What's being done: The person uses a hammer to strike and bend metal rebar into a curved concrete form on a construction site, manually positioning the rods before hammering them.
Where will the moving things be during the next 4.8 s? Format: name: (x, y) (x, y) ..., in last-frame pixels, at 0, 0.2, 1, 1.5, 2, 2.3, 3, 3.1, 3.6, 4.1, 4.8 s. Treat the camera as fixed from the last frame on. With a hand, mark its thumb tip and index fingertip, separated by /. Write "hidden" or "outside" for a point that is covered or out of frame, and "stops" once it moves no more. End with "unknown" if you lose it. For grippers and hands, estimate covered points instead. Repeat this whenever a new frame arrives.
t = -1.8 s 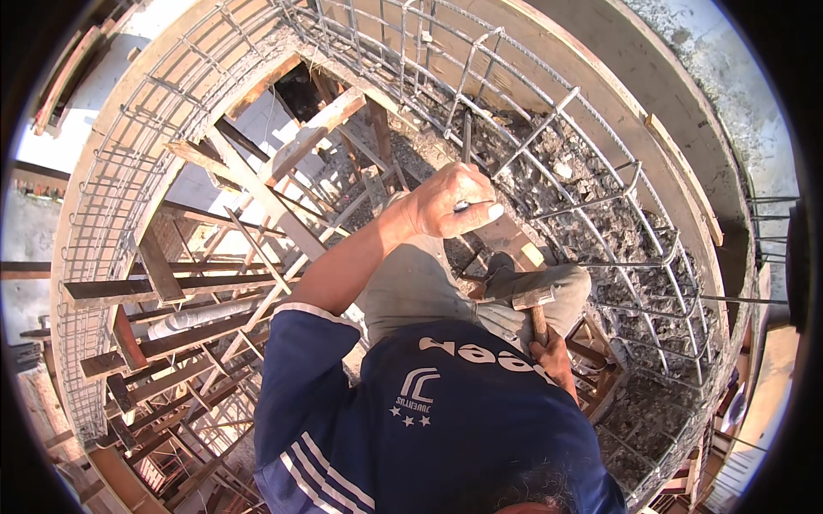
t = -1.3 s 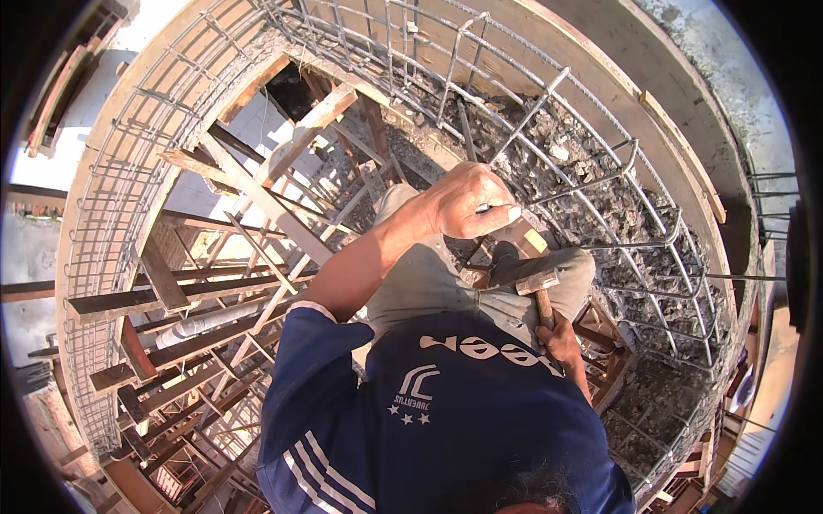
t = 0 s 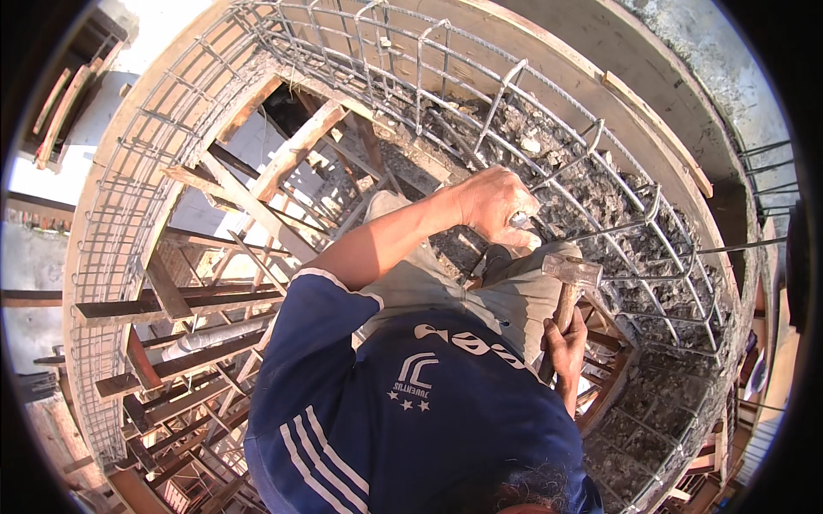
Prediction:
wooden-handled club hammer: (567, 298) (680, 393) (664, 319) (692, 359) (558, 289) (556, 306) (556, 323) (552, 323) (573, 296) (659, 302) (605, 246)
long steel rebar chisel: (495, 199) (485, 176) (488, 177) (484, 194) (460, 207) (470, 200) (449, 198) (456, 206) (499, 171) (501, 159) (479, 131)
left hand: (531, 236)/(510, 214) (517, 186)/(501, 182) (520, 186)/(504, 181) (510, 212)/(504, 200) (487, 261)/(480, 253) (504, 250)/(488, 237) (461, 253)/(458, 246) (472, 258)/(470, 251) (531, 187)/(517, 182) (529, 174)/(519, 171) (516, 148)/(496, 145)
right hand: (548, 322)/(554, 318) (662, 372)/(682, 363) (621, 293)/(629, 291) (721, 353)/(729, 357) (553, 318)/(561, 317) (538, 341)/(544, 335) (542, 344)/(548, 343) (536, 354)/(543, 352) (549, 324)/(557, 324) (620, 309)/(630, 302) (578, 281)/(587, 272)

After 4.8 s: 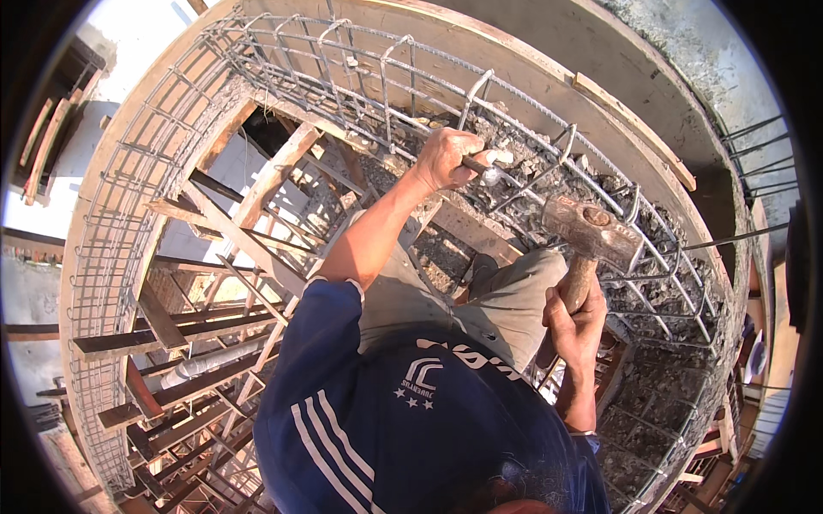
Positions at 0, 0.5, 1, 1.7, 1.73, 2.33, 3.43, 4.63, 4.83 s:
wooden-handled club hammer: (583, 262) (520, 256) (513, 318) (509, 305) (513, 301) (504, 287) (520, 305) (496, 295) (493, 295)
long steel rebar chisel: (450, 152) (447, 165) (415, 238) (434, 192) (436, 194) (442, 193) (449, 226) (440, 220) (440, 226)
left hand: (488, 167)/(468, 164) (483, 165)/(464, 159) (439, 322)/(429, 301) (481, 258)/(453, 235) (481, 260)/(454, 236) (475, 195)/(454, 202) (490, 288)/(476, 281) (398, 133)/(383, 116) (392, 137)/(381, 119)
right hand: (555, 299)/(564, 289) (511, 280)/(518, 273) (510, 350)/(513, 338) (506, 338)/(511, 329) (509, 335)/(515, 329) (497, 317)/(511, 298) (508, 336)/(509, 332) (498, 308)/(483, 304) (495, 309)/(479, 305)

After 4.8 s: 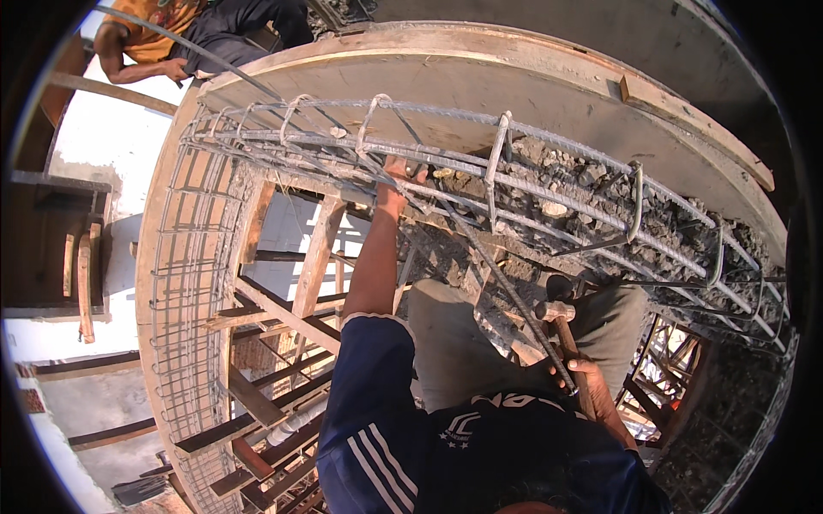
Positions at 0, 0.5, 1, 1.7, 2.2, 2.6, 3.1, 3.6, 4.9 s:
left hand: (421, 183)/(402, 165) (413, 171)/(399, 161) (403, 169)/(396, 162) (402, 172)/(396, 158) (385, 163)/(390, 158) (396, 169)/(386, 163) (405, 164)/(394, 164) (404, 166)/(394, 171) (411, 173)/(405, 170)

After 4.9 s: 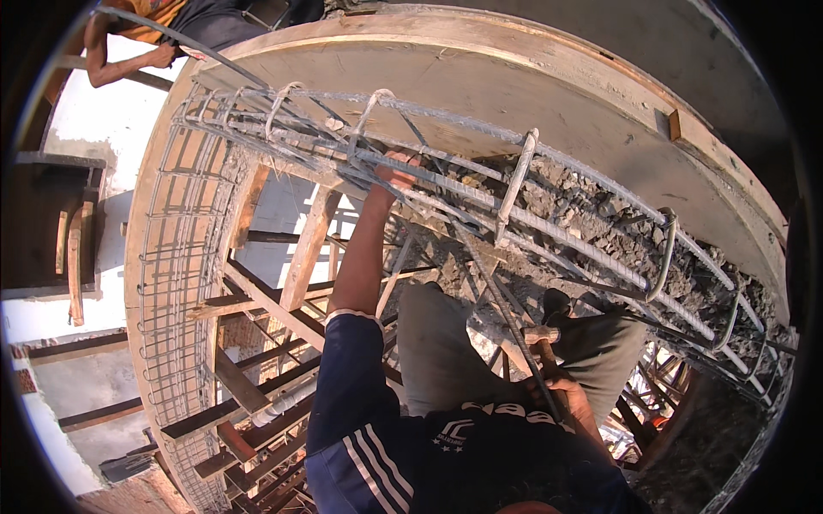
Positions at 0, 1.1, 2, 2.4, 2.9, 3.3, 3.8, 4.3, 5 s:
wooden-handled club hammer: (549, 362) (576, 373) (595, 378) (591, 380) stops
long steel rebar chisel: (499, 302) (514, 302) (351, 276) (370, 286) (366, 278) (368, 252) (353, 262) (360, 297) (353, 293)
left hand: (412, 169)/(406, 165) (501, 280)/(524, 298) (350, 272)/(358, 281) (372, 280)/(371, 285) (371, 272)/(371, 274) (370, 243)/(369, 251) (357, 255)/(358, 258) (362, 291)/(361, 297) (356, 282)/(357, 291)
right hand: (550, 383)/(536, 376) (575, 396)/(567, 375) (590, 399)/(585, 372) (588, 400)/(585, 381) stops

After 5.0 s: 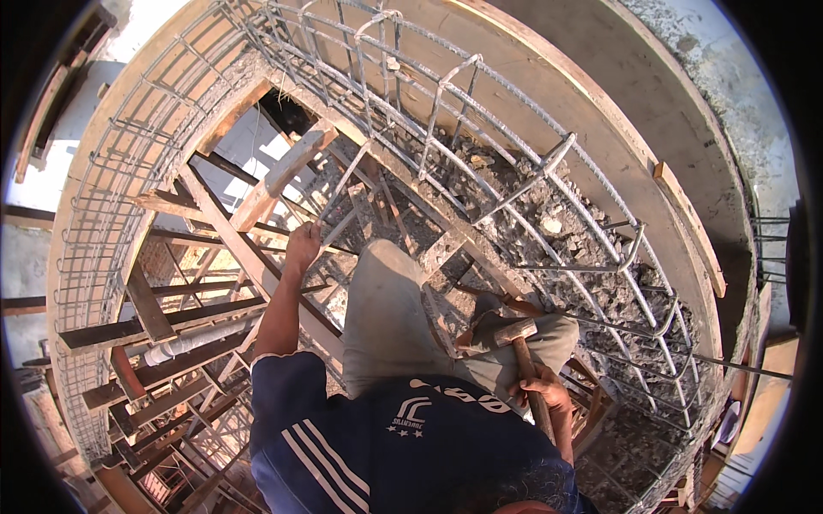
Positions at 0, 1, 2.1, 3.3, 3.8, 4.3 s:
long steel rebar chisel: (312, 231) (342, 208) (310, 249) (312, 242) (352, 211) (327, 210)
left hand: (321, 221)/(316, 231) (349, 203)/(340, 208) (319, 238)/(314, 246) (320, 234)/(313, 242) (364, 198)/(355, 205) (343, 197)/(333, 208)

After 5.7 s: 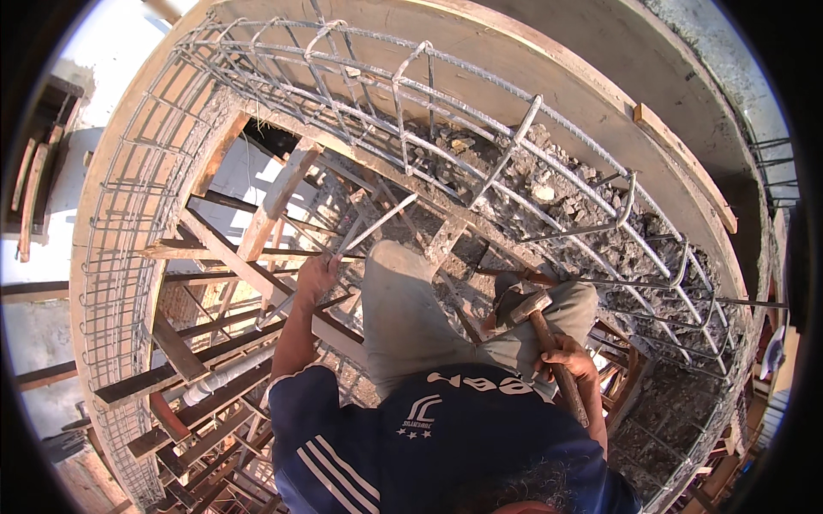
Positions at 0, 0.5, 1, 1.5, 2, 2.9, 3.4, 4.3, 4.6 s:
wooden-handled club hammer: (547, 341) (546, 343) (545, 344) (543, 345) (545, 345) (546, 350) (571, 372) (616, 510) (568, 433)
long steel rebar chisel: (331, 261) (352, 245) (343, 248) (356, 282) (371, 266) (400, 305) (470, 330) (536, 298) (535, 295)
left hand: (338, 257)/(329, 265) (359, 241)/(352, 248) (350, 241)/(344, 254) (372, 274)/(356, 281) (385, 255)/(371, 263) (409, 298)/(413, 305) (474, 283)/(489, 288) (534, 255)/(540, 275) (534, 258)/(537, 274)
right hand: (545, 356)/(541, 347) (544, 358)/(538, 344) (541, 358)/(535, 344) (541, 359)/(532, 341) (541, 358)/(534, 340) (538, 377)/(533, 353) (553, 394)/(556, 386) outside (553, 445)/(556, 441)

